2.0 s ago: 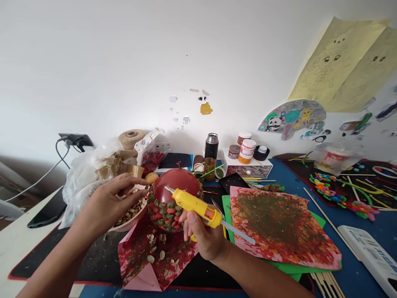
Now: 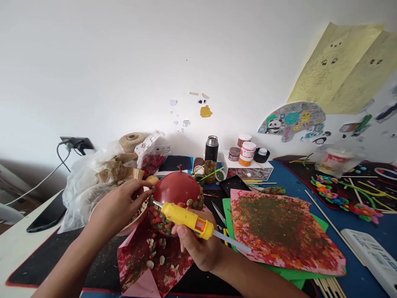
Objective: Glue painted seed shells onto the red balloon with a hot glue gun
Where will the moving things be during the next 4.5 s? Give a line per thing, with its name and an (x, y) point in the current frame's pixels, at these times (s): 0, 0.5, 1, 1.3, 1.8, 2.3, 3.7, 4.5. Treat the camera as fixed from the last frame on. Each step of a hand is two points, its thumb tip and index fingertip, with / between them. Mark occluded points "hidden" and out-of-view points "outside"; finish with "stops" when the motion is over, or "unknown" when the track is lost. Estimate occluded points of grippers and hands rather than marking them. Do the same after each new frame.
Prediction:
yellow hot glue gun: (187, 219) (184, 222) (178, 230) (178, 230) (179, 228) (183, 226) (184, 226) (180, 234)
left hand: (149, 190)/(150, 190) (153, 188)/(151, 187) (151, 185)/(147, 189) (149, 182)/(141, 191) (108, 175)/(105, 186) (63, 202)/(64, 208) (146, 239)/(138, 259) (140, 260)/(137, 268)
right hand: (177, 225)/(176, 244) (174, 227)/(175, 246) (167, 239)/(175, 251) (165, 240)/(173, 251) (163, 241)/(168, 247) (171, 236)/(172, 244) (166, 236)/(170, 243) (162, 247)/(169, 249)

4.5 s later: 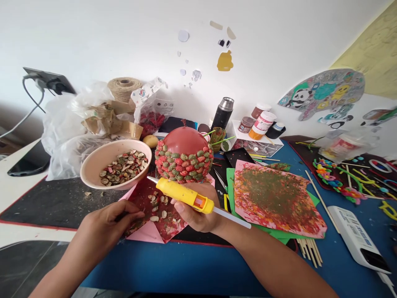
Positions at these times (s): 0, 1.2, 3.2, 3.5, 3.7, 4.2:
yellow hot glue gun: (184, 195) (183, 197) (181, 166) (182, 168) (191, 170) (202, 175)
left hand: (141, 213)/(138, 218) (123, 215)/(121, 216) unknown
right hand: (166, 205)/(172, 207) (165, 209)/(172, 208) (160, 175)/(169, 168) (160, 175)/(169, 172) (169, 175)/(174, 175) (201, 189)/(181, 187)

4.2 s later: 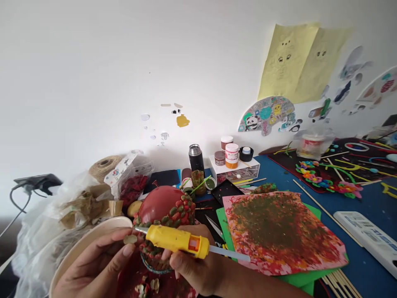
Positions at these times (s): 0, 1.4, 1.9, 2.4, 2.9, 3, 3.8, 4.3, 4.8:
yellow hot glue gun: (177, 240) (169, 244) (168, 248) (166, 254) stops
green painted seed shell: hidden (129, 239) (124, 245) (123, 248) (121, 254) stops
right hand: (166, 268)/(162, 263) (155, 262)/(168, 269) (158, 264)/(165, 269) (150, 272)/(165, 276) (148, 276)/(165, 280) (148, 276)/(166, 280) (140, 280)/(163, 275) (149, 273)/(165, 276) (143, 278)/(162, 276)

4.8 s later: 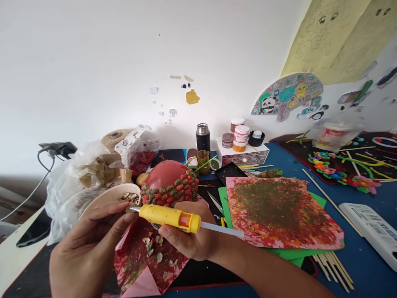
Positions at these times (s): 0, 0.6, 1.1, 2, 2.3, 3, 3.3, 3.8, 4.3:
left hand: (131, 208)/(119, 206) (131, 209)/(119, 210) (130, 212)/(119, 212) (126, 212)/(114, 211) (124, 214)/(113, 213) (126, 213)/(114, 215) (124, 213)/(112, 215) (128, 214)/(113, 214) (130, 219)/(114, 215)

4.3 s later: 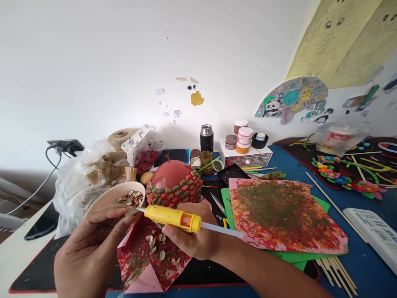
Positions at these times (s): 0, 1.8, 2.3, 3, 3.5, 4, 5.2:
yellow hot glue gun: (172, 218) (153, 260) (149, 283) (150, 285) (152, 287) hidden (166, 262)
green painted seed shell: (131, 212) hidden (141, 187) (153, 184) (156, 185) (159, 184) hidden
right hand: (153, 229)/(174, 233) (120, 295)/(155, 260) outside/(150, 286) outside/(152, 282) (132, 297)/(150, 282) outside/(152, 281) (137, 291)/(161, 264)

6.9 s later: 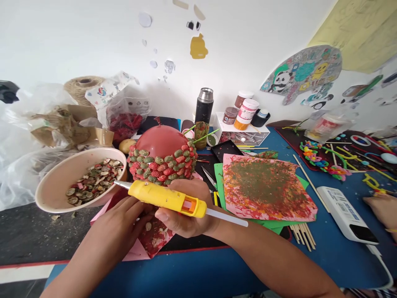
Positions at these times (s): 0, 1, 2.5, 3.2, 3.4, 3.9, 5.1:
yellow hot glue gun: (167, 199) (148, 211) (158, 205) (162, 192) (162, 190) (166, 193) (164, 198)
green painted seed shell: hidden hidden hidden hidden hidden (137, 205) (114, 185)
left hand: (148, 211)/(153, 210) (135, 215)/(147, 206) (144, 222)/(140, 216) (145, 213)/(136, 203) (144, 213)/(139, 204) (131, 207)/(131, 195) (109, 193)/(103, 183)
right hand: (137, 214)/(156, 211) (117, 236)/(140, 210) (130, 225)/(150, 217) (131, 206)/(155, 204) (137, 201)/(155, 206) (136, 216)/(150, 210) (151, 218)/(163, 215)

